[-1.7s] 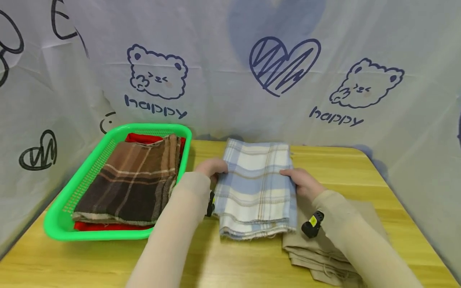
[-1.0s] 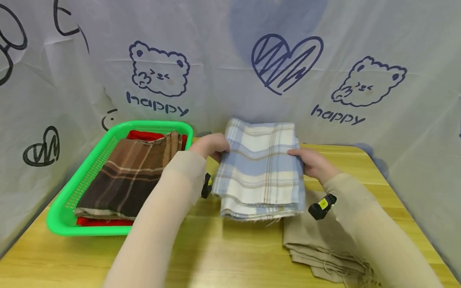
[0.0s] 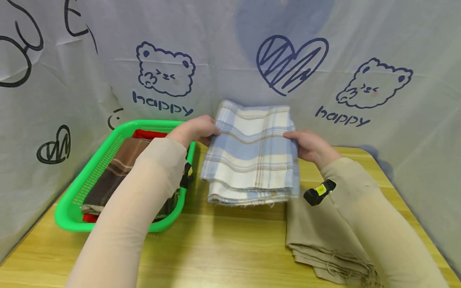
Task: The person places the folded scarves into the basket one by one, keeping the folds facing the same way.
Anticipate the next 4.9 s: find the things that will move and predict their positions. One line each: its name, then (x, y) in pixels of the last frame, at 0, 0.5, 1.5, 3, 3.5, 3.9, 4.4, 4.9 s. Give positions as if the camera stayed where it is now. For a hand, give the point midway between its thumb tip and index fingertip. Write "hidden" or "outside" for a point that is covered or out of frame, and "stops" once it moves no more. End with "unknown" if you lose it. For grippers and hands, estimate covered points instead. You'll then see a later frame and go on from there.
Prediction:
blue and white plaid scarf: (252, 150) (241, 146) (195, 142) (140, 168) (133, 168) (138, 169) (145, 169) (146, 168)
left hand: (219, 135) (208, 131) (164, 127) unknown
right hand: (277, 135) (267, 130) (224, 125) (171, 157) (156, 168) (155, 154) (166, 167) (169, 158)

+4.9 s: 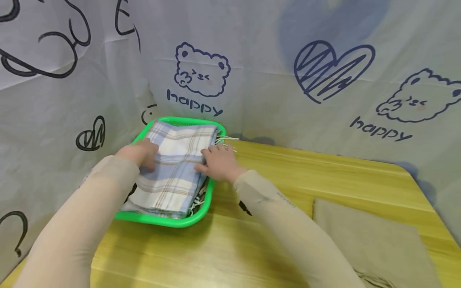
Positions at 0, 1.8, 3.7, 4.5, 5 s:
beige scarf: (373, 248) (373, 248) (305, 209) (289, 199) (290, 200)
left hand: (157, 158) (316, 200) (276, 193) (255, 181) (263, 184)
right hand: (199, 158) (392, 225) (312, 196) (304, 189) (301, 185)

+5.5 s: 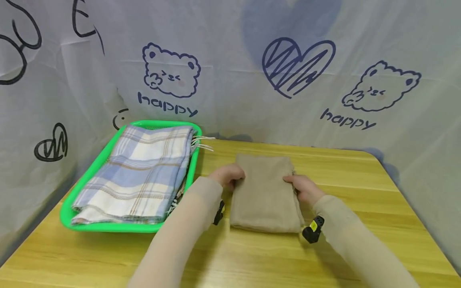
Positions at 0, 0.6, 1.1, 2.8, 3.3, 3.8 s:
beige scarf: (265, 192) (265, 179) (262, 166) (162, 149) (134, 157) (137, 168)
left hand: (239, 178) (239, 165) (236, 151) (141, 135) unknown
right hand: (278, 175) (280, 164) (279, 150) (188, 132) (161, 141) (164, 143)

